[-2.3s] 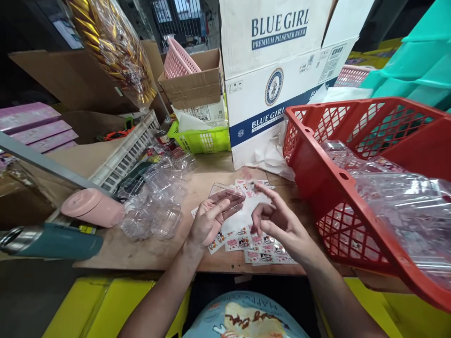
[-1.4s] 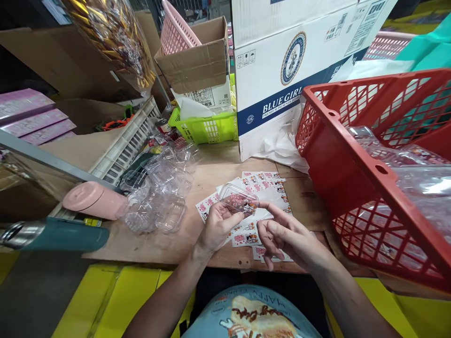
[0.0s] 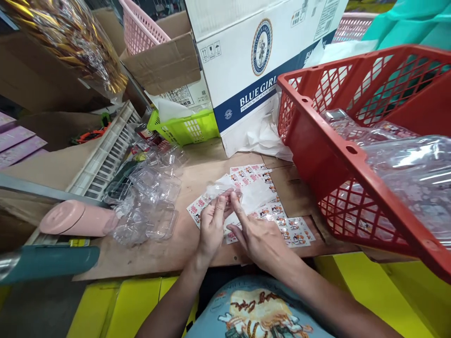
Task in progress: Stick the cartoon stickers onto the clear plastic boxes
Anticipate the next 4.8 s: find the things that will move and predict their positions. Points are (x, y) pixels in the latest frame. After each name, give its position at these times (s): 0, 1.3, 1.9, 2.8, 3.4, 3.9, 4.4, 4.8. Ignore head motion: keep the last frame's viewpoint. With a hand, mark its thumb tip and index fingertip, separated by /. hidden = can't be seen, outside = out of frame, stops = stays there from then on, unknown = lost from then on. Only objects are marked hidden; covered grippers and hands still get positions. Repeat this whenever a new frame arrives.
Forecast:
clear plastic box: (224, 196) (417, 75) hidden hidden hidden hidden hidden hidden
clear plastic box: (161, 223) (161, 223) (161, 223) (161, 223) (161, 223) (167, 229) (183, 236) (206, 221)
mostly empty white sticker sheet: (247, 195) (225, 188) (230, 194) (249, 228) (219, 206) (220, 200) stops
cartoon sticker: hidden hidden hidden (239, 189) (251, 185) (216, 190) (211, 165) (220, 224)
left hand: (224, 197)/(234, 192) (214, 182)/(209, 183) (219, 190)/(214, 187) (231, 205)/(234, 198) (227, 188)/(232, 187) (185, 227)/(185, 232) (181, 220)/(194, 206) (217, 227)/(216, 213)
right hand: (236, 222)/(236, 196) (447, 141)/outside (435, 179)/(440, 119) (244, 190)/(245, 200) (253, 196)/(250, 186) (224, 226)/(221, 196) (217, 209)/(215, 173) (249, 249)/(230, 225)

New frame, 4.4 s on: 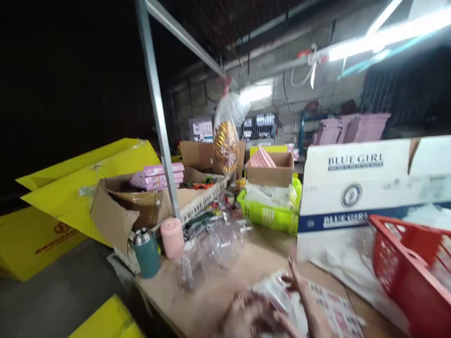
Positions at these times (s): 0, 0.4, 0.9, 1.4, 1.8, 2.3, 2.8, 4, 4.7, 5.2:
clear plastic box: (259, 300) (273, 309) (274, 312) (273, 314) (271, 318) (277, 325) (278, 334) (275, 324) (279, 334) (277, 325)
cartoon sticker: (290, 255) (290, 323) (283, 319) (283, 320) (281, 323) (289, 330) (285, 334) (285, 319) (289, 328) (284, 320)
left hand: (260, 285)/(268, 282) (284, 326)/(283, 308) (286, 332)/(286, 316) (283, 334)/(285, 315) (275, 313)/(283, 317) (282, 320)/(287, 323) (275, 311)/(283, 320) (269, 299)/(278, 304) (267, 296)/(281, 304) (268, 299)/(279, 305)
right hand: (284, 305)/(293, 264) outside/(300, 336) outside outside outside (298, 334)/outside outside (299, 330)/outside outside (298, 330)/outside

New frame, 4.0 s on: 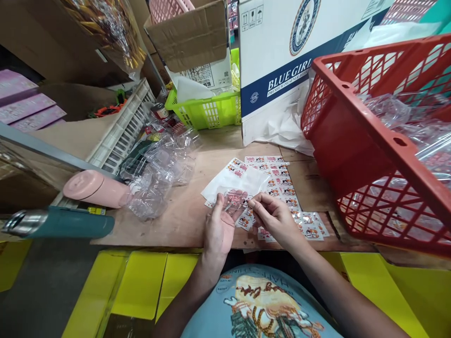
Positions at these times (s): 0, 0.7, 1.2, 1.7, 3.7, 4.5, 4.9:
mostly empty white sticker sheet: (235, 183) (235, 183) (235, 183) (235, 183) (233, 187) (247, 208) (244, 206)
left hand: (222, 193)/(231, 191) (220, 192)/(234, 190) (222, 193)/(232, 191) (222, 193)/(232, 192) (232, 183)/(223, 175) (237, 192)/(237, 185) (239, 183)/(238, 180)
right hand: (249, 203)/(255, 213) (254, 215)/(254, 225) (247, 204)/(253, 213) (247, 202)/(252, 212) (301, 200)/(286, 189) (251, 176)/(264, 185) (252, 174)/(249, 173)

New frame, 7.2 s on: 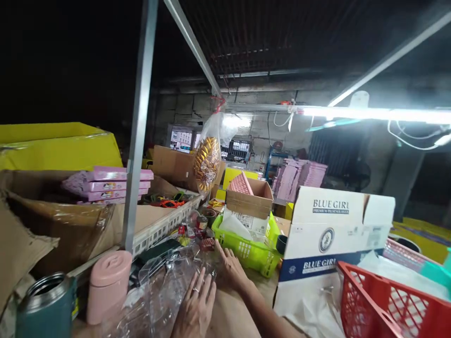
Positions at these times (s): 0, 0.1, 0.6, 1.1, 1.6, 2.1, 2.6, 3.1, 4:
clear plastic box: hidden hidden (235, 297) outside outside outside outside outside outside
cartoon sticker: (215, 241) (215, 244) (238, 258) (285, 307) outside outside outside outside outside
left hand: (200, 306)/(215, 282) (204, 303)/(216, 283) (216, 330)/(226, 275) outside/(238, 291) outside/(220, 308) outside outside outside outside
right hand: (221, 275)/(218, 240) (221, 277)/(217, 241) (242, 322)/(247, 267) outside/(295, 319) outside outside outside outside outside

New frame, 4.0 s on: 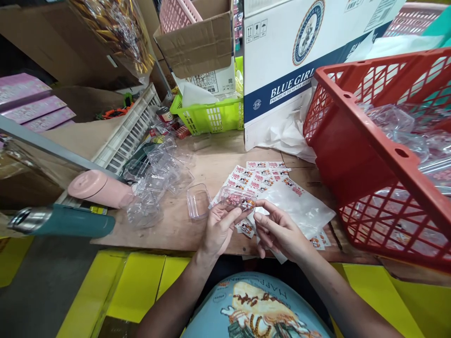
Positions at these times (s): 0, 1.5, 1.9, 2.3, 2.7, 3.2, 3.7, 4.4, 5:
clear plastic box: (198, 201) (198, 201) (198, 201) (198, 201) (198, 201) (198, 201) (196, 199) (228, 201) (238, 205)
mostly empty white sticker sheet: (295, 214) (285, 213) (267, 227) (259, 227) (264, 219) (236, 191) (219, 175) stops
cartoon sticker: (293, 187) (296, 184) (282, 181) (262, 183) (280, 175) (287, 177) (285, 177) (248, 161) (242, 209)
left hand: (243, 209)/(243, 200) (276, 202)/(272, 190) (261, 205)/(260, 192) (258, 191)/(261, 190) (254, 188)/(256, 185) (261, 171)/(269, 171) (221, 207)/(217, 194) (229, 209)/(237, 202) (250, 220)/(251, 209)

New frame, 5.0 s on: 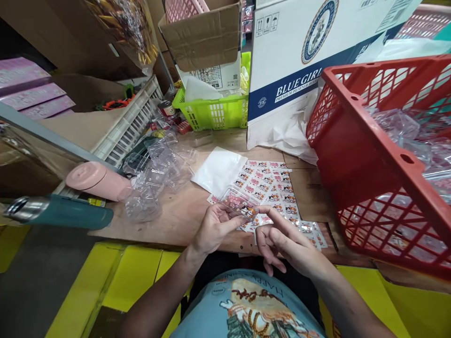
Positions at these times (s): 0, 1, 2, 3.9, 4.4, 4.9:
clear plastic box: (238, 204) (237, 203) (256, 216) hidden hidden hidden
cartoon sticker: (242, 207) (241, 206) (258, 216) hidden hidden hidden
left hand: (250, 219)/(251, 209) (247, 216)/(249, 205) (242, 221)/(254, 218) unknown
right hand: (269, 229)/(254, 214) (259, 225)/(250, 210) (267, 231)/(278, 193) (306, 226)/(293, 223) (312, 229)/(300, 226) (310, 232)/(295, 225)

